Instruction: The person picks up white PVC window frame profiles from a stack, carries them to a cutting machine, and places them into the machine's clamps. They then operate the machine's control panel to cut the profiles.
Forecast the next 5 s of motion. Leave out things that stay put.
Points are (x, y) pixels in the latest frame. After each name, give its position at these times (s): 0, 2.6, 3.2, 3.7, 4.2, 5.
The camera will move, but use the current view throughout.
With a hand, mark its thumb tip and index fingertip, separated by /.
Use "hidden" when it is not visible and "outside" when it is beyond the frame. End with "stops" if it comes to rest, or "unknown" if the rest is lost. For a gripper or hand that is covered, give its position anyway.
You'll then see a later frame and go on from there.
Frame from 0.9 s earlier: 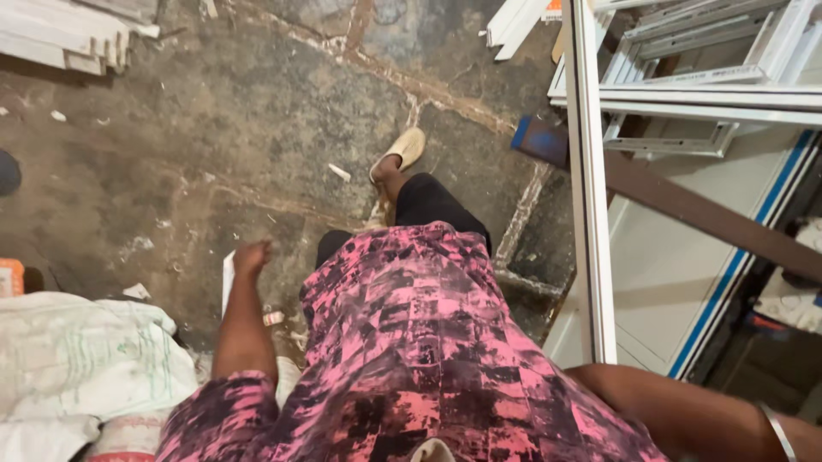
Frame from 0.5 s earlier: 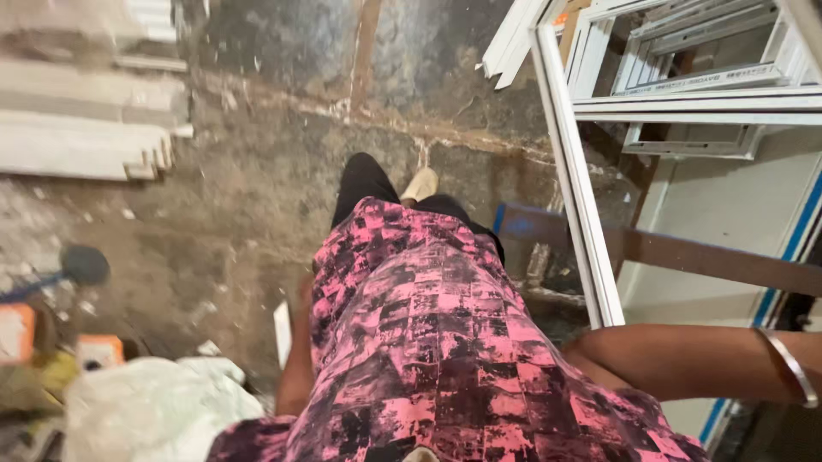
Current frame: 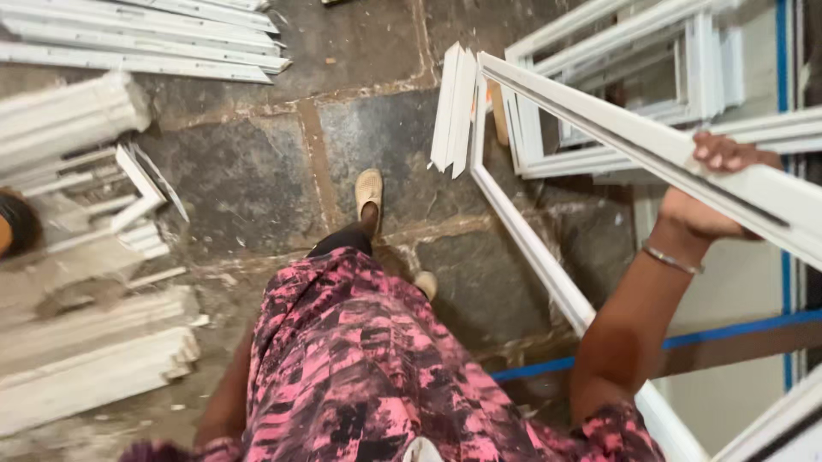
white PVC window frame: (642, 250) (690, 71) (677, 64) (677, 64) hidden hidden
left hand: (292, 292)/(289, 311) (429, 139)/(430, 153) (375, 111)/(381, 122) (322, 77)/(315, 86) outside outside
right hand: (781, 232)/(733, 181) outside (537, 99)/(538, 112) outside outside outside

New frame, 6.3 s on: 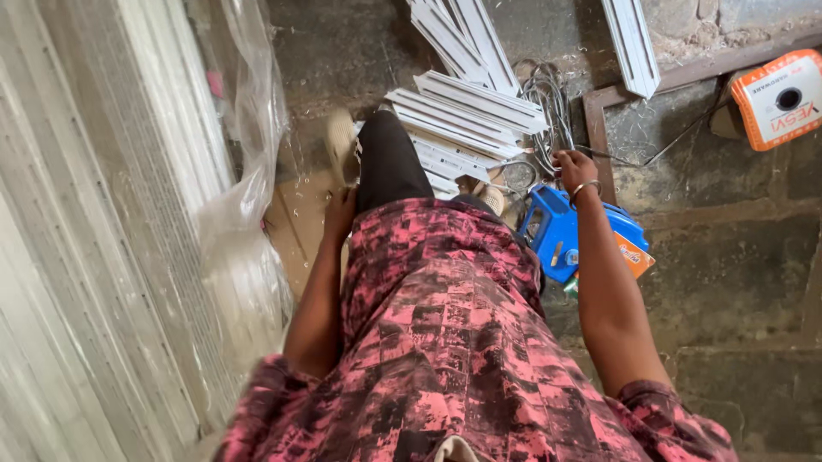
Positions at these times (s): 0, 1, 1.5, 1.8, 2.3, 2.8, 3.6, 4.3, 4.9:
left hand: (358, 178)/(358, 174) (400, 116)/(397, 122) (407, 123)/(403, 121) (398, 118)/(395, 114) (399, 108)/(396, 105) (399, 94)/(396, 94) (407, 86)/(402, 90) (412, 99)/(407, 102) (410, 100)/(406, 104)
right hand: (550, 127)/(540, 135) (468, 114)/(459, 121) (410, 155)/(403, 159) (423, 154)/(415, 157) (439, 158)/(431, 158) (432, 159)/(424, 159) (433, 151)/(425, 152) (441, 162)/(433, 160) (438, 159)/(430, 158)

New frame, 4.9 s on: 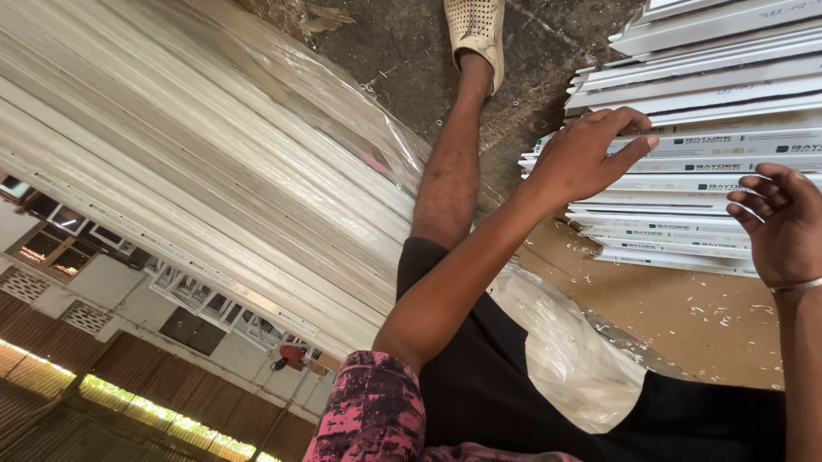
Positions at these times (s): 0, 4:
right hand: (793, 170)/(761, 172) (817, 146)/(783, 146)

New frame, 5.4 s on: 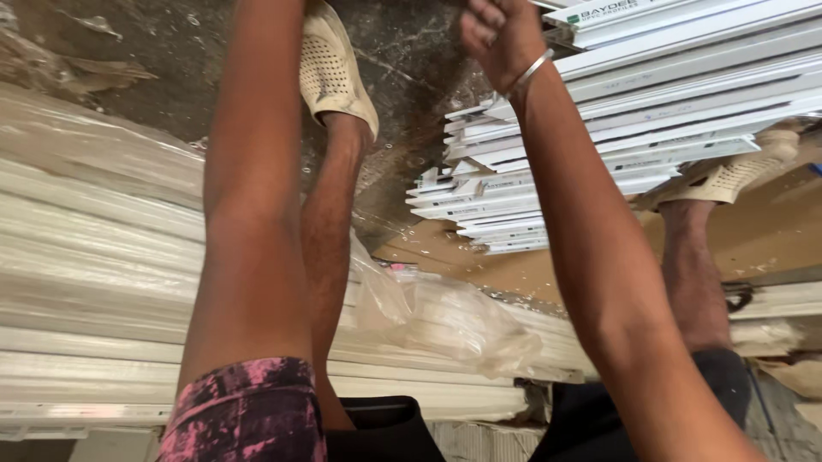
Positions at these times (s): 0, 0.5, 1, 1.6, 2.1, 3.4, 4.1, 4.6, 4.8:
bundle of long white PVC profiles: hidden hidden (331, 37) (777, 417) outside outside outside outside outside
pair of short white PVC profiles: hidden hidden (305, 33) (719, 416) outside outside outside outside outside

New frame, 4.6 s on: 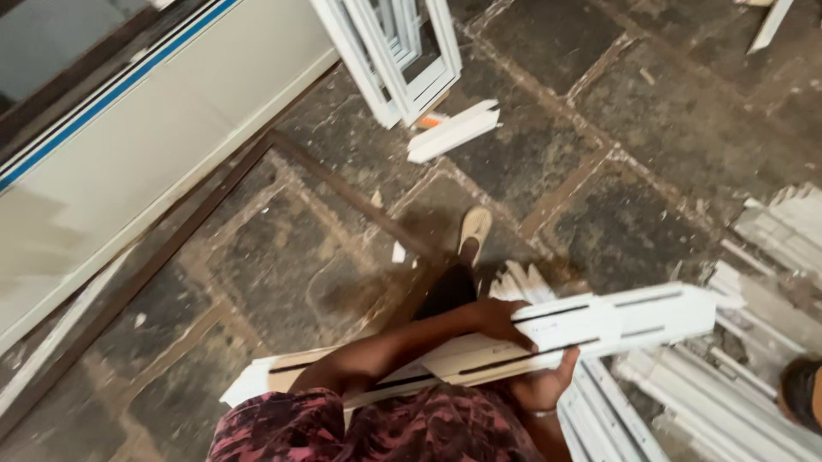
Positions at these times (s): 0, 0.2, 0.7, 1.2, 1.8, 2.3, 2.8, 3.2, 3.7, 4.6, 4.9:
bundle of long white PVC profiles: (469, 349) (494, 271) (617, 130) (733, 21) outside outside outside outside outside outside outside
pair of short white PVC profiles: (520, 340) (555, 275) (669, 135) (788, 10) outside outside outside outside outside outside outside
left hand: (530, 349)/(528, 307) (571, 291)/(571, 269) (674, 127)/(676, 110) (787, 11)/outside outside outside outside outside outside outside outside
right hand: (577, 346)/(541, 315) (611, 272)/(578, 249) (710, 130)/(675, 123) outside outside outside outside outside outside outside outside

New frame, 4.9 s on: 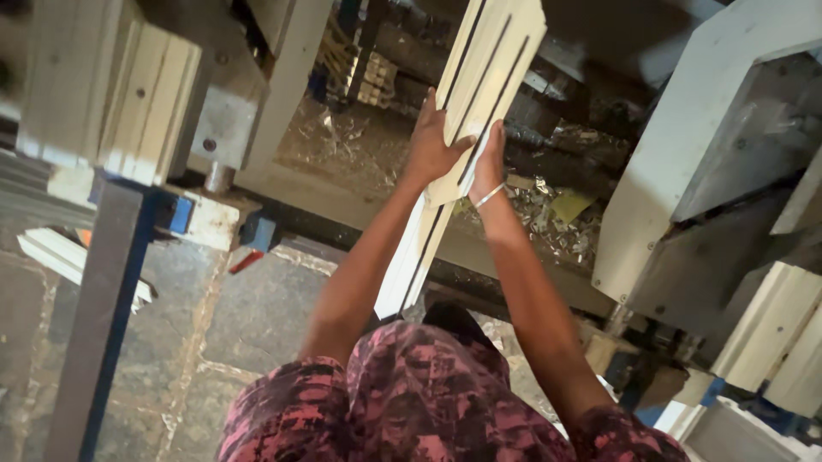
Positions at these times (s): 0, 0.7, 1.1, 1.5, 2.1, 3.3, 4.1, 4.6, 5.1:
pair of short white PVC profiles: (485, 96) (500, 235) (477, 256) (475, 258) (507, 282) (308, 274) (165, 141) (149, 161) (208, 183)
left hand: (482, 136)/(460, 90) (461, 273)/(466, 262) (442, 291)/(447, 277) (445, 299)/(446, 281) (497, 325)/(480, 292) (380, 298)/(347, 282) (285, 151)/(271, 151) (284, 189)/(268, 163) (272, 244)/(248, 223)
right hand: (504, 106)/(489, 92) (498, 253)/(485, 240) (485, 262)/(479, 255) (475, 265)/(467, 251) (520, 277)/(497, 261) (365, 276)/(360, 244) (276, 158)/(271, 138) (259, 186)/(257, 166) (485, 167)/(490, 165)

